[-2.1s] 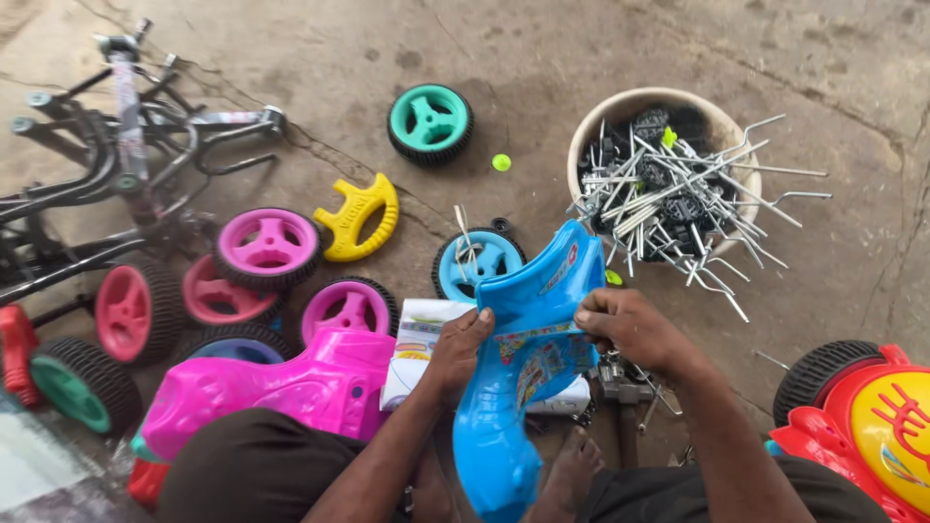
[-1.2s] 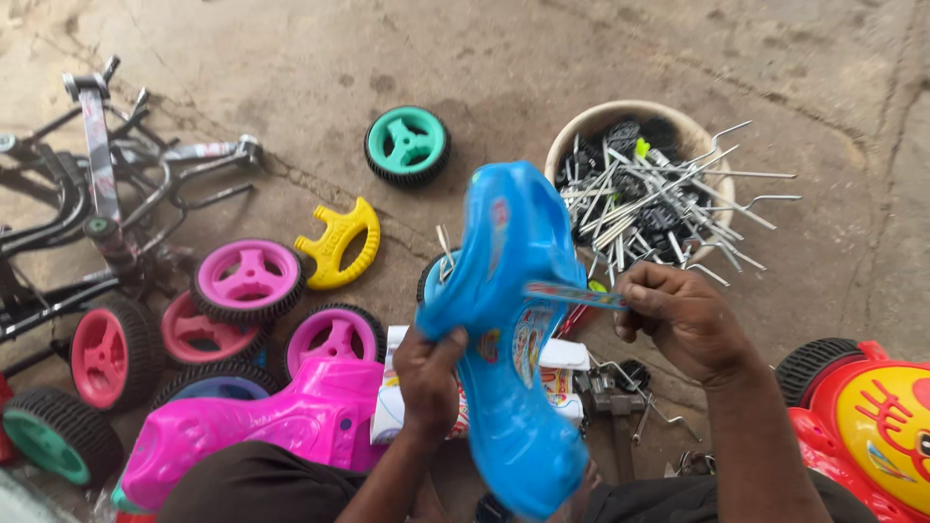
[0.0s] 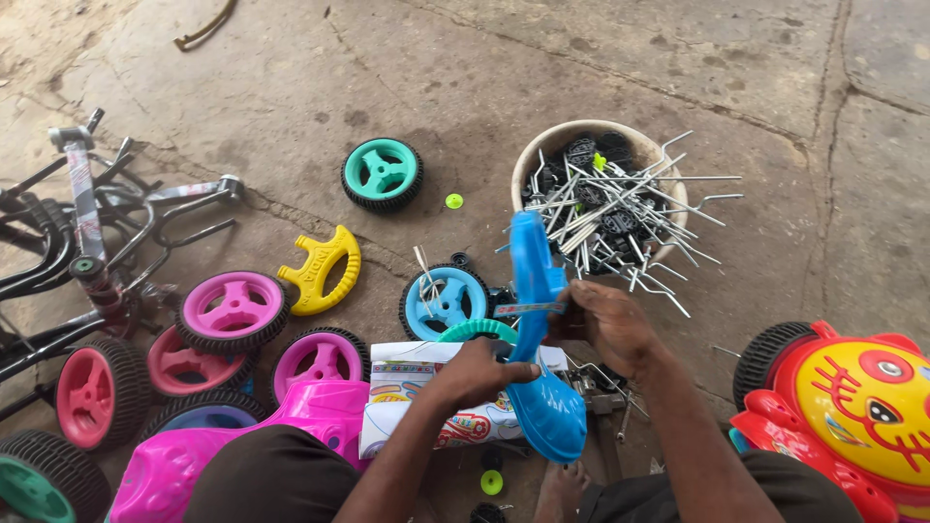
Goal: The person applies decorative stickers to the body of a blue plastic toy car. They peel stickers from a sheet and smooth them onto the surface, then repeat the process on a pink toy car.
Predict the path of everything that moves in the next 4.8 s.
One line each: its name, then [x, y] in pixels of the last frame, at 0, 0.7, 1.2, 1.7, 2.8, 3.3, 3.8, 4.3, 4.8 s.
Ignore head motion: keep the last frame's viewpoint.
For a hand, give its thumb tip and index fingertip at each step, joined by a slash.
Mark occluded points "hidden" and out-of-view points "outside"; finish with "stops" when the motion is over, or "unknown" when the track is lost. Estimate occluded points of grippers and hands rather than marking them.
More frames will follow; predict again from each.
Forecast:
blue plastic toy car body: [536, 334] [522, 285] [517, 286] [519, 287] [517, 284] stops
narrow printed sticker strip: [526, 308] [561, 375] [485, 316] [489, 318] [489, 308] [458, 347] [469, 312] [461, 311] [459, 314]
left hand: [533, 367]/[517, 362] [486, 348]/[480, 335] [488, 348]/[480, 332] [488, 343]/[476, 325] [485, 339]/[475, 320] [482, 336]/[480, 333] stops
right hand: [580, 283]/[561, 301] [602, 345]/[595, 337] [520, 337]/[526, 339] [520, 337]/[525, 338] [523, 335]/[523, 336] [518, 334]/[516, 339] [519, 322]/[523, 330] [505, 321]/[518, 326] [501, 318]/[517, 325]

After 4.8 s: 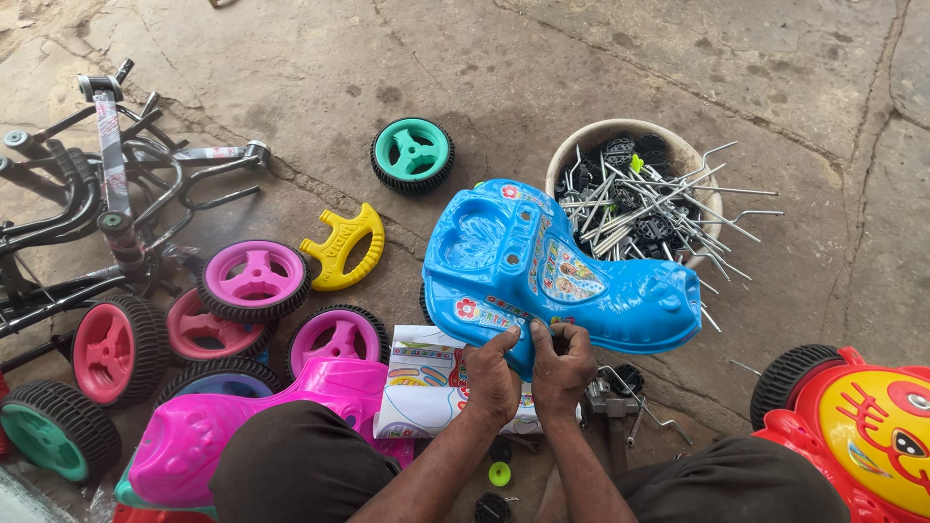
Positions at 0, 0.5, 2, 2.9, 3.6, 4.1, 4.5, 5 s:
blue plastic toy car body: [549, 276] [553, 279] [548, 277] [553, 284] [549, 279] [571, 311] [564, 296] [537, 309]
left hand: [513, 329]/[512, 323] [486, 317]/[499, 313] [484, 322]/[496, 318] [496, 329]/[504, 325] [508, 321]/[507, 309] [519, 336]/[515, 318] [499, 315]/[503, 296] [451, 288]/[457, 255]
right hand: [534, 314]/[549, 322] [536, 313]/[544, 322] [542, 321]/[552, 330] [574, 334]/[579, 336] [550, 329]/[583, 301] [523, 282]/[572, 253] [623, 265]/[622, 251] [625, 283]/[609, 289]

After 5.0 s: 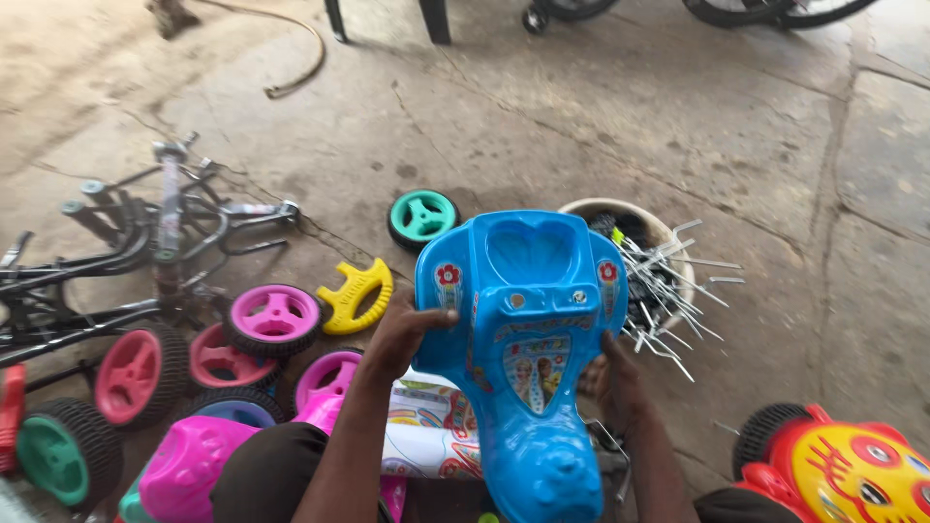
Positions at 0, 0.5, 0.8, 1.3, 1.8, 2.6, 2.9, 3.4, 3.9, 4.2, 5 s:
blue plastic toy car body: [527, 353] [454, 330] [395, 335] stops
white sheet of colorful stickers: [436, 429] [436, 429] [472, 428] [465, 422] [469, 421] [483, 433] [514, 464] [503, 433] [490, 437] [485, 425] [457, 455]
left hand: [454, 318]/[460, 293] [412, 262]/[387, 242] [473, 346]/[476, 336] [525, 494]/[535, 482] [526, 507]/[536, 497] [436, 433]/[415, 458] [459, 443]/[461, 437] [466, 427]/[477, 397] [470, 421]/[476, 390] [454, 413]/[463, 385] [516, 438]/[524, 425]
right hand: [604, 329]/[592, 336] [522, 363]/[516, 377] [507, 397]/[514, 392] [481, 431]/[483, 405] [414, 443]/[422, 412] [537, 450]/[524, 435] [511, 511]/[505, 502] [504, 407]/[502, 383] [493, 392]/[488, 382] [516, 369]/[504, 368] [600, 356]/[596, 352]

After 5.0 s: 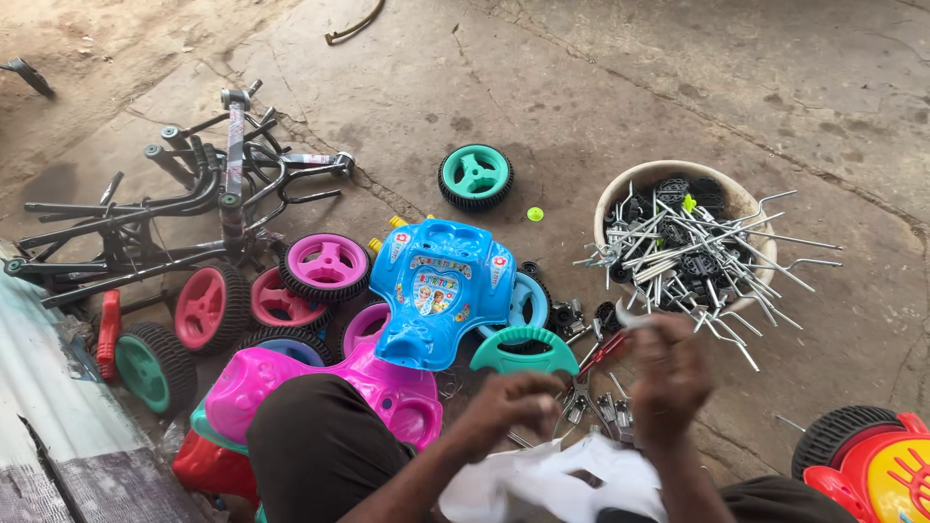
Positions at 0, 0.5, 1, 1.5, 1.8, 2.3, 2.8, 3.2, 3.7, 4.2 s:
narrow printed sticker strip: [634, 318] [499, 331] [533, 359] [529, 362] [536, 365] [499, 348] [530, 324] [539, 323] [550, 325] [537, 334]
left hand: [548, 405]/[559, 393] [491, 351]/[508, 355] [517, 369]/[530, 385] [491, 345]/[525, 371] [517, 373]/[508, 335] [496, 344]/[482, 327] [525, 311]/[511, 307] [530, 305]/[517, 302] [481, 294]/[487, 295] [454, 290]/[449, 289]
right hand: [647, 332]/[643, 327] [512, 385]/[508, 360] [558, 337]/[551, 333] [566, 333]/[559, 333] [559, 340]/[553, 341] [535, 369]/[532, 355] [557, 342]/[555, 340] [550, 341]/[553, 333] [580, 330]/[575, 330] [570, 334]/[567, 332]

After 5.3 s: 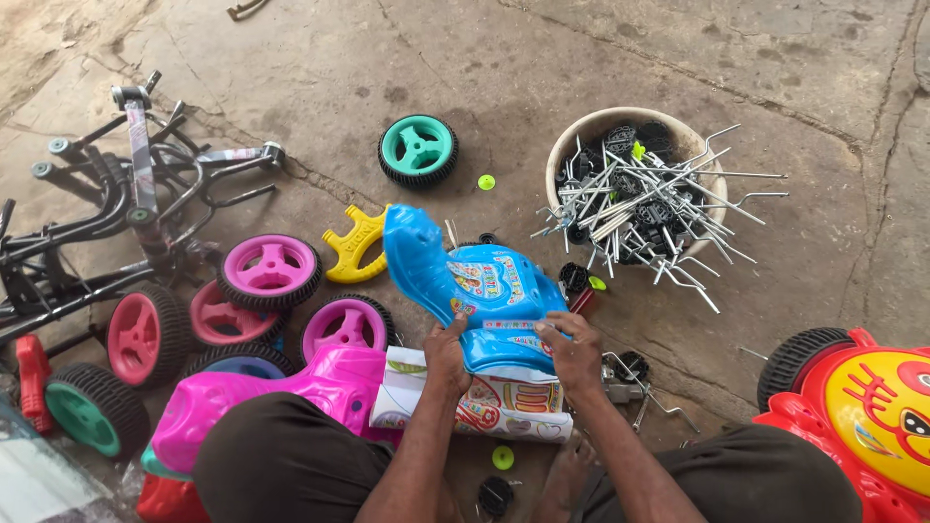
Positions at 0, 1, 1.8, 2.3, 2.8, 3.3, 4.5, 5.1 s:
blue plastic toy car body: [472, 291] [488, 282] [484, 282] [479, 281] [479, 284] [474, 287] [474, 250] [489, 246]
narrow printed sticker strip: [511, 324] [538, 310] [519, 307] [521, 308] [523, 307] [516, 305] stops
left hand: [466, 296]/[469, 288] [486, 292]/[485, 284] [498, 300]/[484, 293] [495, 305]/[480, 296] [490, 307]/[477, 296] [485, 303]/[470, 289] [443, 268]/[466, 259] [474, 280]/[485, 268]
right hand: [539, 330]/[538, 323] [561, 324]/[558, 321] [539, 323]/[539, 320] [534, 325]/[539, 326] [533, 325]/[538, 326] [558, 320]/[569, 313] [510, 301]/[530, 224] [511, 265]/[532, 238]

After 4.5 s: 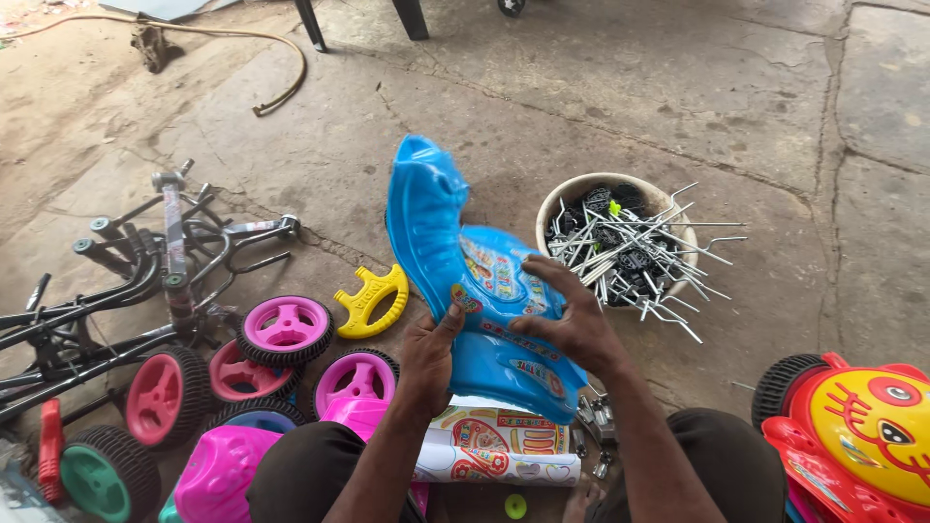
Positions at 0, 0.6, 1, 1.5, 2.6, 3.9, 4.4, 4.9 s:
blue plastic toy car body: [480, 291] [492, 288] [487, 267] [486, 255] [734, 287] outside outside hidden
left hand: [455, 305]/[473, 298] [481, 316]/[489, 307] [469, 305]/[468, 284] [459, 294]/[456, 274] [496, 283]/[545, 280] outside outside [612, 339]/[601, 317]
right hand: [514, 332]/[526, 266] [512, 301]/[529, 280] [550, 339]/[579, 271] [581, 342]/[591, 281] [842, 393]/[868, 362] outside outside [673, 395]/[672, 367]

